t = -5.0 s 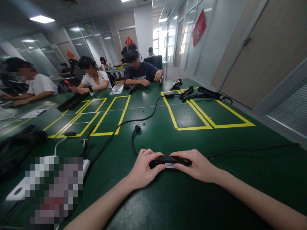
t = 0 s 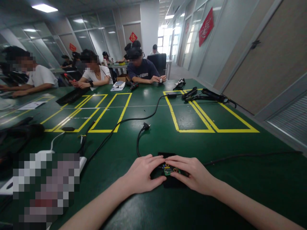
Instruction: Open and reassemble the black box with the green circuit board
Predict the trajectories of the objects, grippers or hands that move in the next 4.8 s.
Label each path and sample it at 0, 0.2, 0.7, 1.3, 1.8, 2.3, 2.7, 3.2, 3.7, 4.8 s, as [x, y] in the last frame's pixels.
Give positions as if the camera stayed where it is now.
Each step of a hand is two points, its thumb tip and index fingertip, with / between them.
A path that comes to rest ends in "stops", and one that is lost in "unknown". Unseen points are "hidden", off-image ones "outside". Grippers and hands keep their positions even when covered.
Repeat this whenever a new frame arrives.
black box lid: [166, 155] [166, 152] [162, 149] stops
black box base: [174, 183] [173, 181] [171, 176] [169, 177] [166, 174] [166, 174] [166, 174] [166, 173] stops
green circuit board with power cord: [170, 169] [170, 167] [168, 163] [166, 161] [164, 160] [163, 160] [163, 160] [163, 160] [163, 160] [164, 168]
left hand: [164, 178]/[167, 161] [166, 180]/[167, 156] [159, 163]/[161, 157] [157, 162]/[155, 162] [154, 160]/[153, 161] [154, 164]/[154, 159] [156, 169]/[157, 151] [156, 168]/[158, 150] [154, 162]/[157, 149] [150, 168]/[152, 169]
right hand: [171, 172]/[162, 165] [172, 169]/[164, 161] [175, 175]/[164, 154] [179, 183]/[176, 173] [179, 162]/[174, 158] [178, 161]/[174, 161] [173, 171]/[169, 151] [173, 170]/[169, 151] [177, 161]/[171, 152] [180, 168]/[176, 170]

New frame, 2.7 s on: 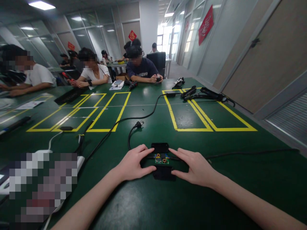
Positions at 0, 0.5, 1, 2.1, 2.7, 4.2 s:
black box lid: [160, 148] [160, 148] [160, 148] [160, 148] [160, 148] [163, 153]
green circuit board with power cord: [161, 159] [161, 159] [161, 159] [162, 167] [163, 164] [164, 165]
left hand: [154, 168]/[155, 150] [154, 167]/[156, 149] [152, 161]/[155, 148] [148, 167]/[150, 168] [150, 162]/[153, 163] [152, 163]/[157, 156]
right hand: [171, 170]/[167, 150] [171, 168]/[167, 149] [175, 160]/[169, 151] [178, 167]/[174, 169] [177, 164]/[173, 167] [177, 158]/[169, 156]

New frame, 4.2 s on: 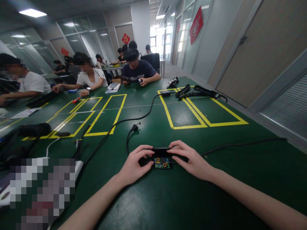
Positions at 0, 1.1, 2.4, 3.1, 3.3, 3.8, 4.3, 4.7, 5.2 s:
black box lid: [161, 152] [160, 152] [161, 154] [160, 153] [161, 152] [161, 156] [163, 163] [163, 163] [163, 166]
left hand: [151, 162]/[155, 156] [150, 162]/[154, 149] [151, 163]/[158, 149] [150, 156]/[157, 148] [151, 156]/[158, 148] [157, 170]/[159, 153] [156, 172]/[159, 162] [161, 167]/[163, 159] [167, 174]/[163, 160]
right hand: [174, 156]/[167, 154] [175, 159]/[165, 156] [176, 163]/[163, 156] [174, 163]/[162, 155] [174, 163]/[162, 155] [177, 163]/[169, 166] [176, 169]/[167, 165] [168, 168]/[161, 158] [168, 169]/[165, 164]

